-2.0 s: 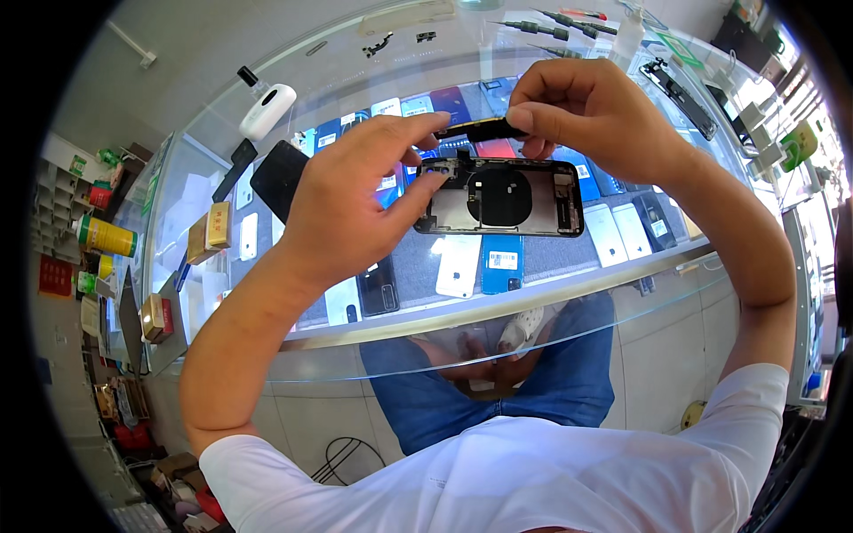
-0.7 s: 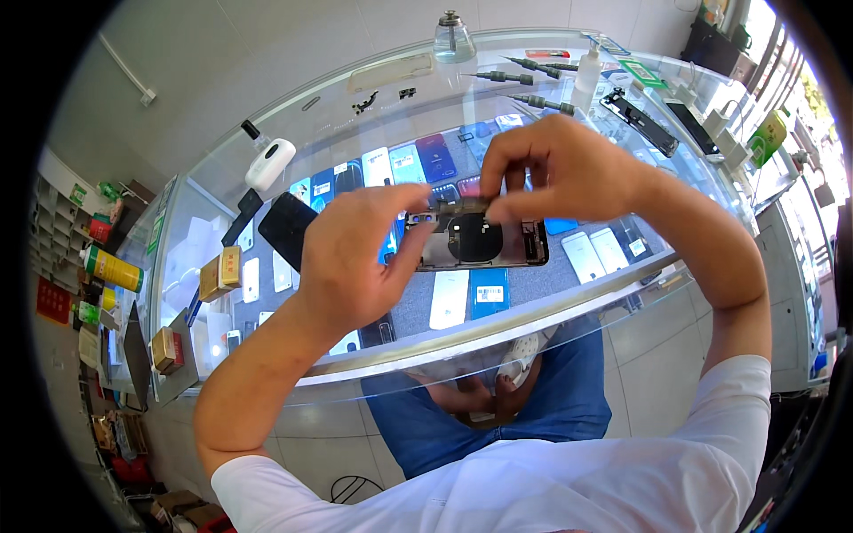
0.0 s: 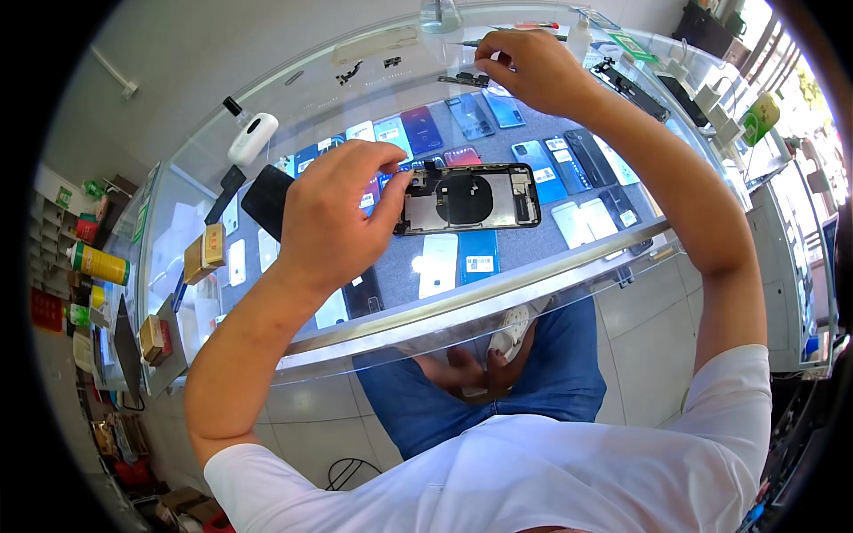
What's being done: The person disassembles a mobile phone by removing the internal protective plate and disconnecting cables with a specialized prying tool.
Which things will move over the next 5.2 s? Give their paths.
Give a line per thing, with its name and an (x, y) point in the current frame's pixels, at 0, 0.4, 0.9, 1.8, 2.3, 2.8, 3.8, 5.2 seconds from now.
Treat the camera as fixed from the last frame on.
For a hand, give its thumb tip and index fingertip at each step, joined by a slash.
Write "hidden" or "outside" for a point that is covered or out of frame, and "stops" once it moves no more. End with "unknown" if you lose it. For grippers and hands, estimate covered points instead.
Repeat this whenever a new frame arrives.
open phone housing with charging coil: (465, 199) (465, 199) (458, 178) (459, 173) (456, 169) (457, 174) (450, 181) (195, 197)
left hand: (402, 180)/(399, 160) (412, 241)/(411, 146) (416, 230)/(404, 113) (414, 223)/(387, 102) (414, 221)/(386, 98) (409, 187)/(406, 130) (422, 235)/(401, 124) (198, 218)/(180, 198)
right hand: (480, 68)/(486, 63) (531, 235)/(512, 154) (525, 220)/(501, 149) (499, 186)/(496, 165) (493, 173)/(500, 173) (497, 175)/(504, 177) (517, 216)/(459, 139) (492, 178)/(448, 140)

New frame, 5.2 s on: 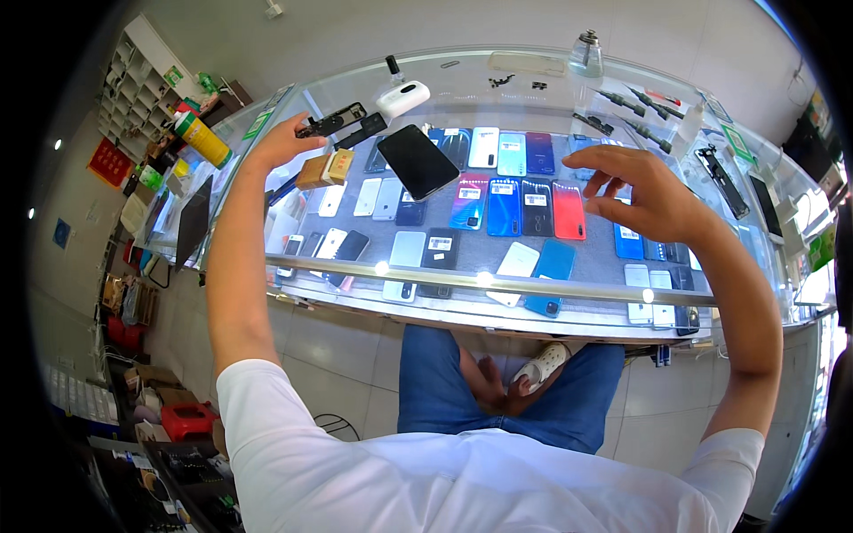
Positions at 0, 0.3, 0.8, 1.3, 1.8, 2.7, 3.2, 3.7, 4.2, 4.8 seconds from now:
white phone with cracked back and black screen: (418, 161) (418, 161) (437, 178) (548, 176) (511, 127) (511, 155) (309, 67) (358, 73) (351, 73) (339, 72)
left hand: (325, 140)/(312, 117) (340, 121)/(346, 95) (401, 183)/(451, 156) (516, 208)/(542, 141) (487, 156)/(509, 103) (485, 113)/(548, 109) (265, 70)/(319, 9) (319, 58)/(373, 23) (313, 58)/(364, 22) (308, 58)/(349, 26)
right hand: (596, 205)/(573, 162) (596, 207)/(577, 172) (595, 204)/(578, 180) (623, 169)/(609, 153) (680, 103)/(677, 104) (546, 192)/(543, 206) (604, 128)/(592, 130) (461, 113)/(459, 113) (450, 126)/(456, 127) (447, 89)/(450, 89)

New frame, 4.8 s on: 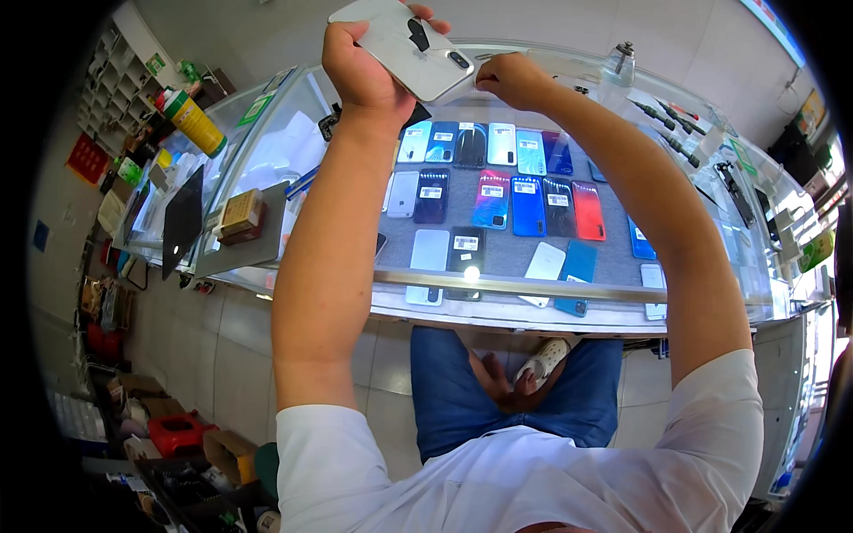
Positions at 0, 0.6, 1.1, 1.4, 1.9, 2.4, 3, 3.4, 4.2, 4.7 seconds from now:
white phone with cracked back and black screen: (403, 47) (443, 56) (569, 164) (562, 191) (566, 201) (566, 203) (565, 202) (562, 203) (581, 194) (578, 191)
left hand: (361, 25)/outside (419, 28)/(458, 10) (575, 195)/(579, 137) (566, 229)/(573, 164) (565, 244)/(577, 175) (571, 247)/(579, 176) (569, 246)/(577, 175) (560, 244)/(574, 177) (579, 229)/(598, 168) (578, 228)/(593, 165)
right hand: (482, 82)/(482, 82) (502, 72)/(504, 73) (701, 104)/(705, 115) (704, 115)/(712, 127) (700, 126)/(694, 121) (701, 125)/(696, 120) (701, 121)/(697, 120) (708, 118)/(704, 113) (682, 122)/(677, 116) (714, 90)/(714, 84)

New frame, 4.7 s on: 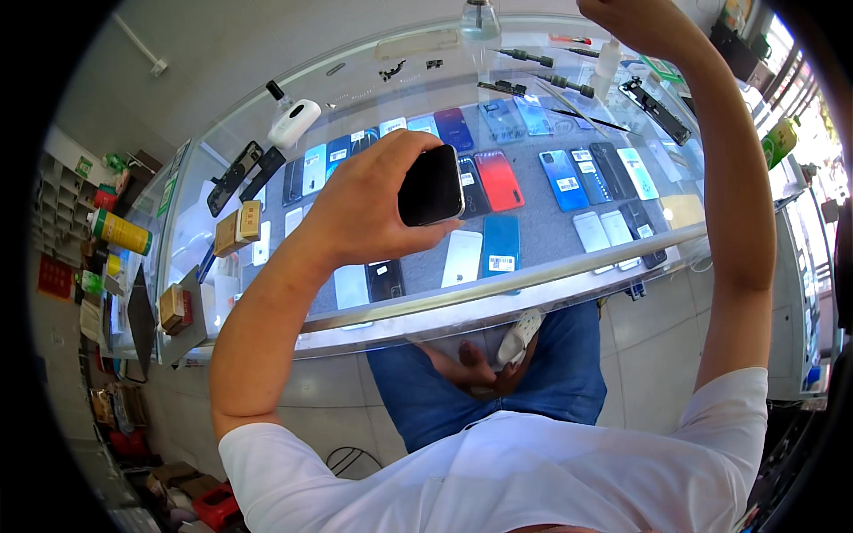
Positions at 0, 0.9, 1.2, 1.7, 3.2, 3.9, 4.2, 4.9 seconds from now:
white phone with cracked back and black screen: (431, 187) (423, 176) (422, 173) (422, 173) (415, 169) stops
gray precision screwdriver: (547, 53) (536, 88) (531, 92) (526, 95) (519, 95) stops
left hand: (444, 226)/(439, 150) (447, 221)/(436, 140) (445, 220)/(436, 137) (445, 221)/(436, 140) (442, 212)/(430, 137) (445, 212)/(430, 134) (444, 212)/(428, 134) (445, 205)/(429, 134)
right hand: (579, 1)/outside (538, 55)/(518, 45) (533, 63)/(514, 50) (527, 66)/(505, 58) (530, 76)/(496, 60) (538, 78)/(502, 55) (531, 74)/(499, 57) (524, 61)/(498, 50)

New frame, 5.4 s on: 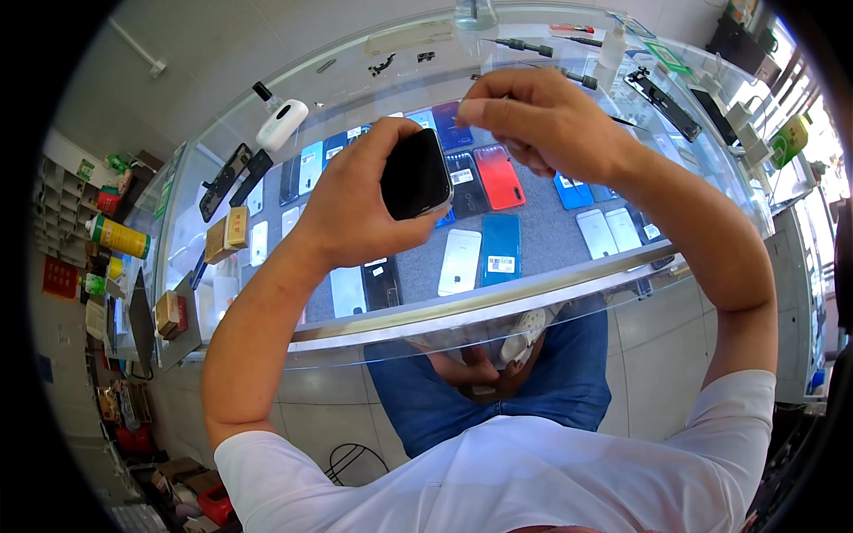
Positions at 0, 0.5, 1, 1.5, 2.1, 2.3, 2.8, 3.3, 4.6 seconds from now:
white phone with cracked back and black screen: (416, 175) (432, 179) (400, 153) (412, 168) (419, 174) (422, 176) (424, 182) (432, 187) (416, 181)
gray precision screwdriver: (501, 112) (495, 134) (536, 80) (540, 82) (538, 78) (537, 77) (535, 74) hidden (514, 65)
left hand: (437, 217)/(419, 140) (441, 216)/(430, 142) (425, 187)/(396, 123) (429, 202)/(412, 133) (433, 211)/(416, 140) (433, 212)/(418, 144) (436, 215)/(421, 147) (438, 223)/(426, 156) (430, 219)/(418, 150)
right hand: (475, 112)/(476, 129) (455, 151)/(471, 169) (516, 93)/(524, 91) (520, 89)/(526, 90) (522, 111)/(523, 107) (523, 107)/(523, 104) (525, 79)/(528, 78) (501, 49)/(510, 49) (508, 37)/(503, 37)

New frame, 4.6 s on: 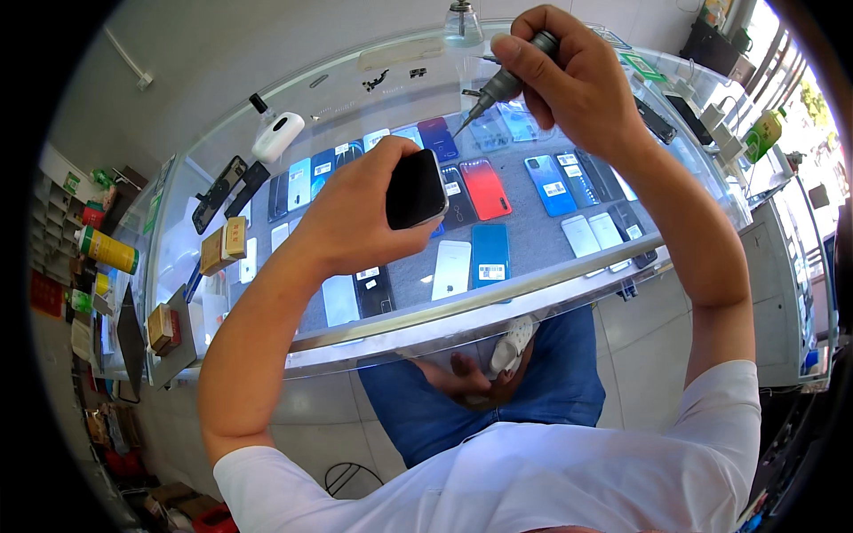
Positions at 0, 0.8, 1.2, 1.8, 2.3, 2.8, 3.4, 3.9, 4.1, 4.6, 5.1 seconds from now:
white phone with cracked back and black screen: (414, 189) (397, 182) (396, 183) (398, 182) (395, 175) (396, 175) (398, 175) (400, 175) (403, 175) (422, 187) (423, 189)
gray precision screwdriver: (508, 80) (499, 117) (497, 117) (501, 124) (509, 115) (505, 115) (511, 111) (522, 96) (526, 124) (523, 167) (518, 208)
right hand: (503, 54)/(497, 54) (502, 81)/(480, 85) (500, 80)/(478, 85) (506, 110)/(480, 89) (524, 108)/(491, 79) (516, 100)/(488, 81) (526, 96)/(492, 70) (528, 68)/(498, 54) (506, 87)/(481, 82) (445, 172)/(472, 206) (449, 170)/(475, 206)

